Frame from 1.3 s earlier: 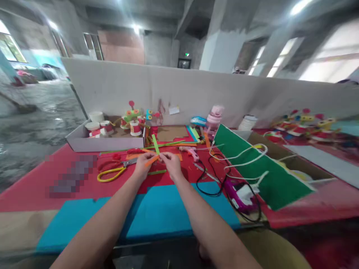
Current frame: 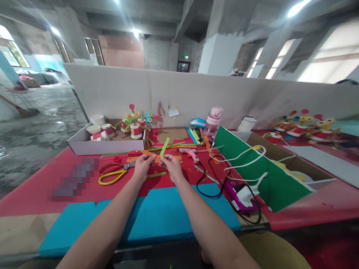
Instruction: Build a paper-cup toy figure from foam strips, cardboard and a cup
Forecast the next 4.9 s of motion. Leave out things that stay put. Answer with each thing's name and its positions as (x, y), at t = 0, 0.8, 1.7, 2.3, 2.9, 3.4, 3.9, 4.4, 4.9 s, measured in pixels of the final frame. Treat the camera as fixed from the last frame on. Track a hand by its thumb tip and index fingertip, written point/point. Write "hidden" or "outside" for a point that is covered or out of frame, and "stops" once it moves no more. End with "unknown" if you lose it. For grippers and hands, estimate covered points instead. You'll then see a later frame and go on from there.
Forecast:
green and orange interfolded foam strips: (159, 155) (161, 145) (161, 149) (160, 151) (159, 151) (162, 151) (161, 153) (158, 153) (161, 151)
left hand: (156, 155)/(153, 160) (161, 146)/(159, 149) (161, 151)/(160, 155) (160, 152)/(160, 154) (159, 152)/(158, 155) (161, 153)/(159, 155) (160, 154)/(159, 156) (160, 155)/(159, 156) (163, 155)/(162, 155)
right hand: (160, 157)/(162, 158) (160, 147)/(162, 149) (161, 150)/(162, 155) (161, 151)/(162, 155) (175, 145)/(175, 149) (161, 152)/(163, 154) (161, 152)/(161, 153) (160, 152)/(160, 153) (164, 150)/(163, 151)

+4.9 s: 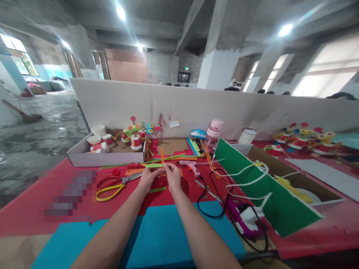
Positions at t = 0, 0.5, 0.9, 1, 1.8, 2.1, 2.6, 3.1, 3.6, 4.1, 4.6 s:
left hand: (163, 169)/(162, 168) (161, 167)/(160, 169) (159, 166)/(159, 169) (159, 165)/(158, 169) (161, 167)/(158, 172) (159, 166)/(157, 170) (151, 162)/(149, 165) (163, 168)/(162, 168) (162, 167)/(160, 169) (159, 167)/(157, 169) (159, 168)/(158, 169)
right hand: (164, 164)/(164, 165) (160, 166)/(160, 167) (162, 166)/(161, 166) (162, 166)/(162, 166) (161, 166)/(161, 168) (161, 167)/(162, 169) (161, 168)/(164, 170) (162, 165)/(163, 168) (161, 165)/(163, 168) (179, 158)/(178, 161) (161, 167)/(160, 165)

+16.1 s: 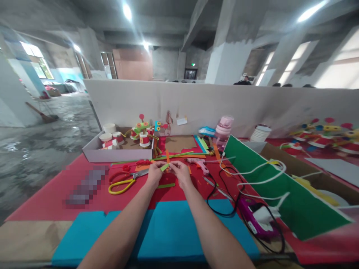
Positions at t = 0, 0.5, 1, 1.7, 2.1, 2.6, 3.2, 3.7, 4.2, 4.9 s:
right hand: (168, 163)/(169, 163) (171, 161)/(171, 162) (169, 161)/(170, 162) (168, 164)/(169, 162) (169, 163)/(170, 164) (166, 164)/(168, 164) (168, 163)/(170, 164) (169, 162)/(171, 164) (184, 155)/(184, 158) (169, 162)/(171, 163)

